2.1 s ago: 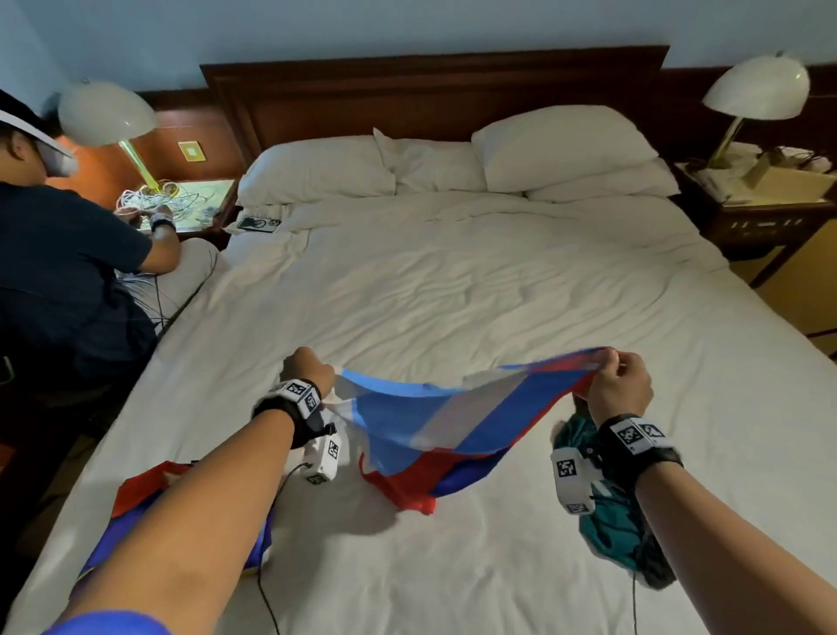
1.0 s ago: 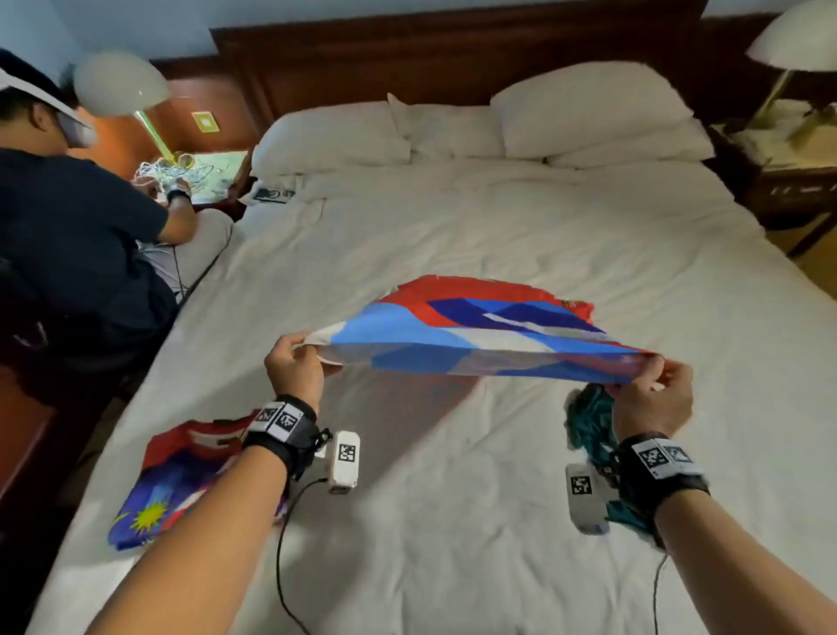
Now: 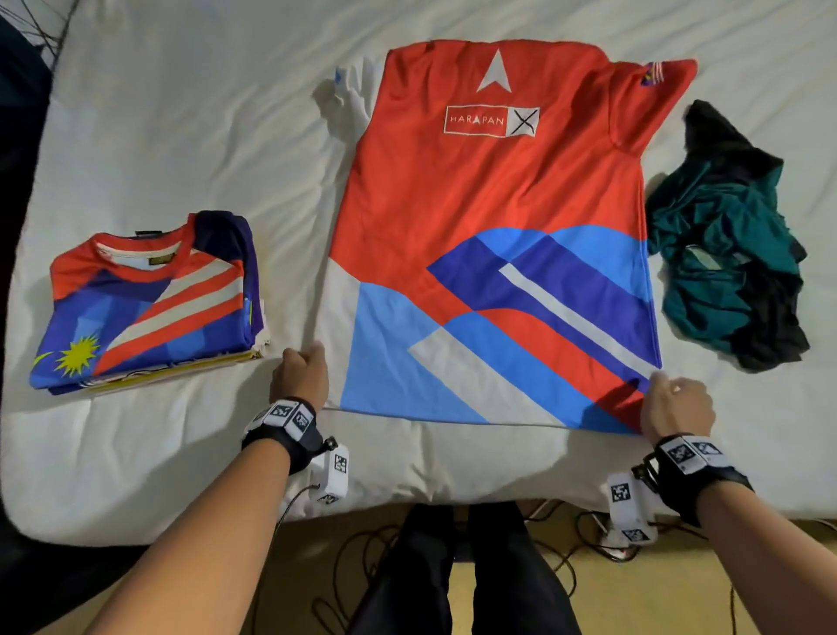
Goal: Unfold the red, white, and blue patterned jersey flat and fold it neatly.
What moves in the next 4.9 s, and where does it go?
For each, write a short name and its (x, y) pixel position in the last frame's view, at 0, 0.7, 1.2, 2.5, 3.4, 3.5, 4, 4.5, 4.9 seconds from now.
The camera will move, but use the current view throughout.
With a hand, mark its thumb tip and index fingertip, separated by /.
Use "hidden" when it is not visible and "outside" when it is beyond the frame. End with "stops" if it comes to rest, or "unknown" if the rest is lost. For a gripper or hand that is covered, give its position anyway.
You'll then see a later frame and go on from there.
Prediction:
red, white and blue patterned jersey: (490, 236) (482, 260) (484, 270) (486, 278) (483, 261) (483, 264) (483, 257) (474, 240) (476, 233)
left hand: (314, 345)/(309, 361) (295, 367)/(281, 379) (453, 404)/(449, 359) (458, 275)/(457, 237) (465, 156)/(464, 117) (466, 156)/(468, 120) (477, 126)/(473, 92) (566, 167)/(562, 130) (567, 164)/(562, 129)
right hand: (661, 373)/(663, 393) (661, 398)/(665, 410) (490, 400)/(498, 363) (475, 278)/(480, 245) (493, 156)/(505, 126) (480, 159)/(483, 129) (510, 137)/(530, 109) (673, 120)/(692, 112) (703, 92)/(695, 112)

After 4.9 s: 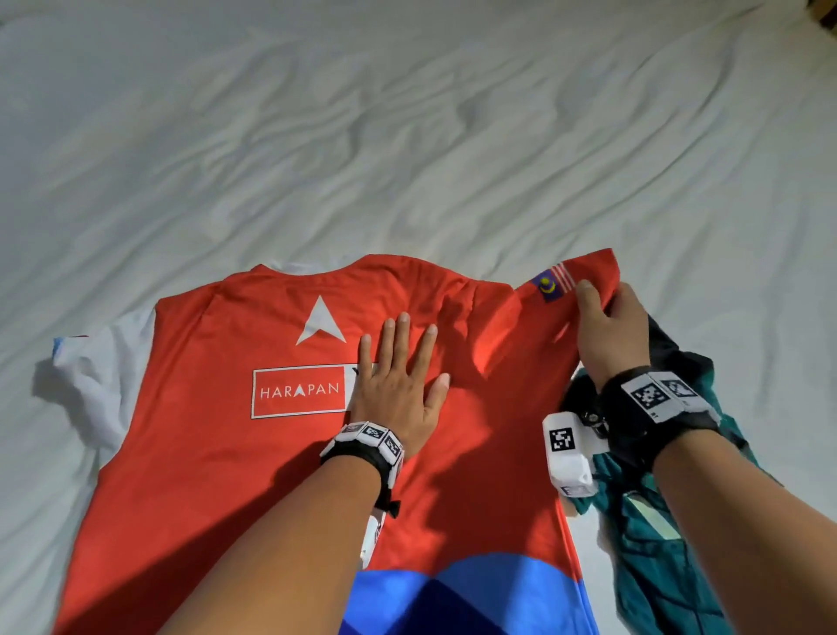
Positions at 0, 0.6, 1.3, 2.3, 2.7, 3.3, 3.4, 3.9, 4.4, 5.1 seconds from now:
red, white and blue patterned jersey: (314, 543) (304, 536) (312, 540) (327, 538) (310, 537) (309, 533) (314, 540) (315, 540) (326, 548) (330, 566)
left hand: (441, 375)/(427, 326) (442, 374)/(427, 326) (441, 374)/(427, 326) (441, 374)/(427, 326) (441, 374)/(427, 327) (442, 374)/(427, 326) (442, 375)/(429, 326) (441, 374)/(428, 325) (445, 373)/(431, 324) (57, 404)/(66, 401)
right hand: (585, 281)/(583, 301) (640, 393)/(653, 422) (602, 333)/(607, 340) (647, 316)/(649, 332) (627, 333)/(636, 369) (640, 333)/(659, 340) (624, 329)/(667, 316) (552, 356)/(581, 316) (542, 355)/(587, 327) (191, 431)/(234, 370)

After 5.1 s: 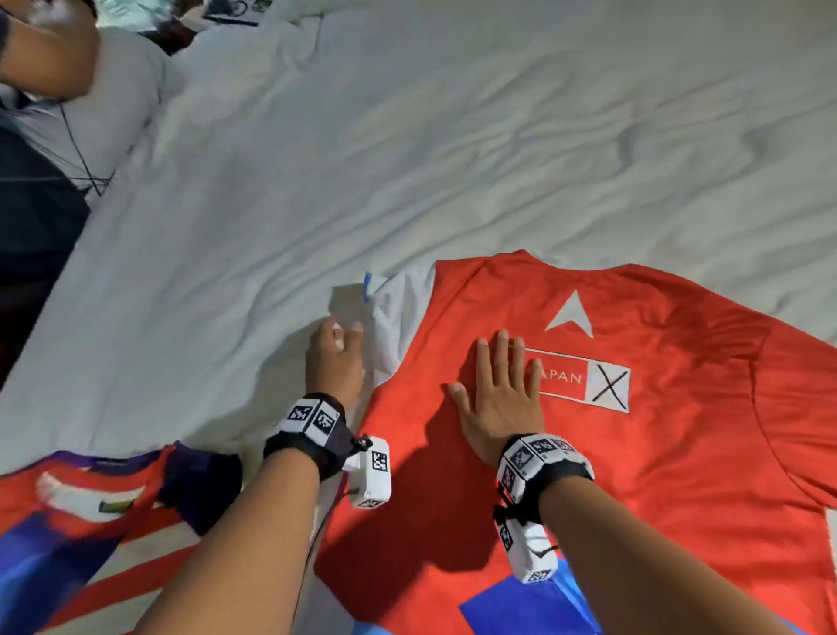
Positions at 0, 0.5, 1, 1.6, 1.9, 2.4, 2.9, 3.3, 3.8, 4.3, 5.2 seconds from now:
red, white and blue patterned jersey: (569, 543) (542, 537) (527, 538) (526, 539) (528, 534) (513, 534) (526, 533) (527, 527) (542, 532) (539, 523) (570, 539)
left hand: (356, 325)/(352, 325) (364, 287)/(353, 302) (318, 296)/(327, 304) (317, 294)/(315, 320) (280, 289)/(293, 314) (295, 321)/(282, 347) (290, 307)/(286, 313) (301, 292)/(302, 292) (423, 327)/(422, 283) (491, 316)/(486, 273) (573, 363)/(559, 312)
right hand: (455, 380)/(485, 338) (447, 377)/(482, 340) (446, 378)/(482, 340) (445, 377)/(481, 340) (445, 378)/(481, 341) (445, 378)/(480, 340) (445, 377)/(481, 341) (446, 377)/(481, 338) (445, 375)/(480, 337) (537, 340)/(548, 298) (620, 373)/(638, 331)

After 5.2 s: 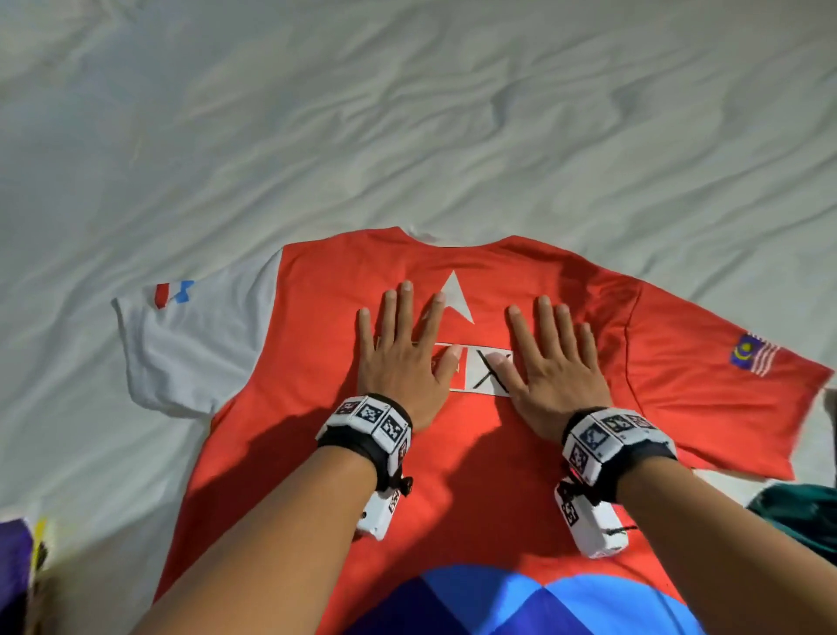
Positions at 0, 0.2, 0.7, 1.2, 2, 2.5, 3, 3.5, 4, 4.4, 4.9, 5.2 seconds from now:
red, white and blue patterned jersey: (451, 543) (454, 542) (445, 549) (433, 553) (442, 577) (432, 575) (426, 555) (412, 575) (387, 572) (380, 546) (380, 603) (374, 598)
left hand: (453, 348)/(435, 293) (451, 344)/(435, 292) (335, 363)/(308, 315) (194, 334)/(175, 297) (385, 496)/(369, 433) (624, 537)/(601, 530) (695, 544)/(663, 521) (545, 512)/(555, 531) (480, 503)/(464, 486) outside outside outside
right hand: (499, 353)/(517, 306) (553, 335)/(580, 298) (452, 377)/(485, 334) (372, 389)/(397, 341) (518, 520)/(533, 455) (698, 435)/(687, 419) (664, 330)/(682, 316) (591, 287)/(597, 301) (507, 325)/(527, 293) outside outside outside

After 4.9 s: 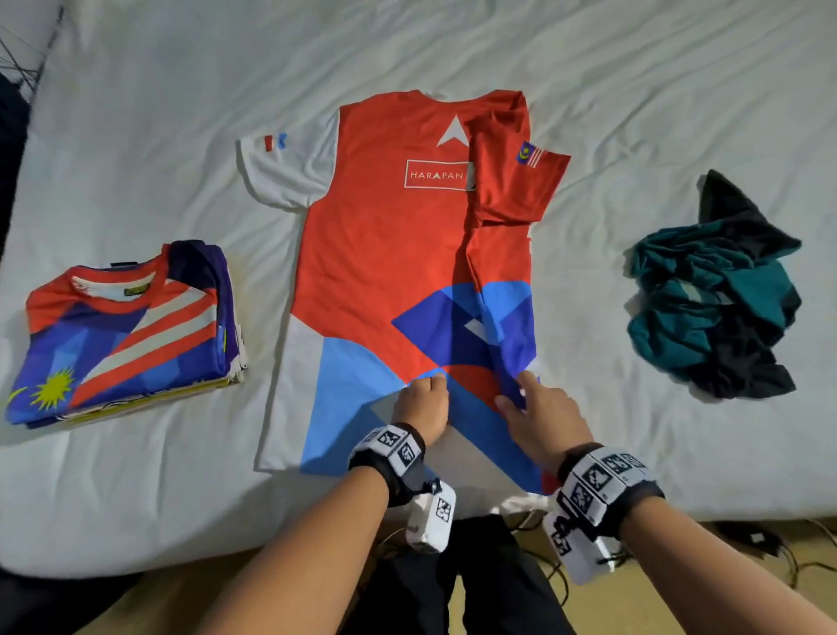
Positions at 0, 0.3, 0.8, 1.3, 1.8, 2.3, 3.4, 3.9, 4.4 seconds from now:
left hand: (443, 376)/(449, 397) (457, 363)/(449, 394) (453, 387)/(438, 392) (456, 373)/(441, 334) (465, 309)/(460, 290) (521, 234)/(531, 215) (442, 232)/(442, 226) (477, 212)/(455, 184) (472, 221)/(450, 195)
right hand: (499, 396)/(515, 399) (526, 379)/(535, 377) (520, 388)/(538, 367) (510, 379)/(529, 343) (514, 295)/(527, 274) (550, 166)/(571, 148) (526, 239)/(526, 230) (528, 152)/(542, 157) (526, 104)/(525, 117)

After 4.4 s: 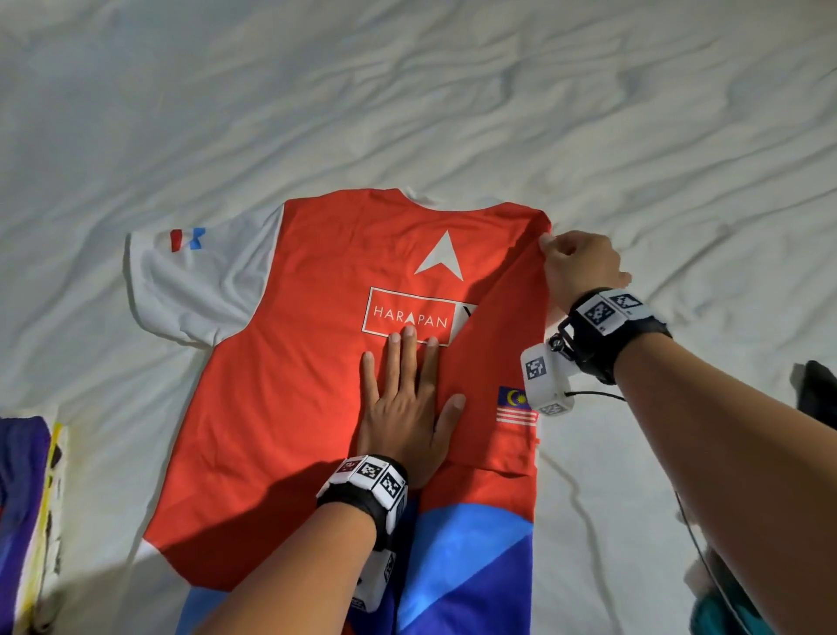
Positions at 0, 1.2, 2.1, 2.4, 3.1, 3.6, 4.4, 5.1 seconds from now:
red, white and blue patterned jersey: (360, 484) (362, 486) (360, 496) (379, 490) (352, 470) (408, 485) (391, 505) (403, 494)
left hand: (455, 394)/(427, 343) (446, 398)/(423, 344) (328, 377)/(315, 342) (226, 362)/(202, 367) (227, 342)/(225, 349) (388, 415)/(368, 404) outside outside/(301, 622)
right hand: (546, 232)/(543, 248) (514, 285)/(514, 237) (412, 374)/(443, 323) (288, 294)/(311, 281) (282, 207)/(299, 211) (358, 256)/(360, 224) (339, 507)/(368, 435) (375, 483)/(394, 435)

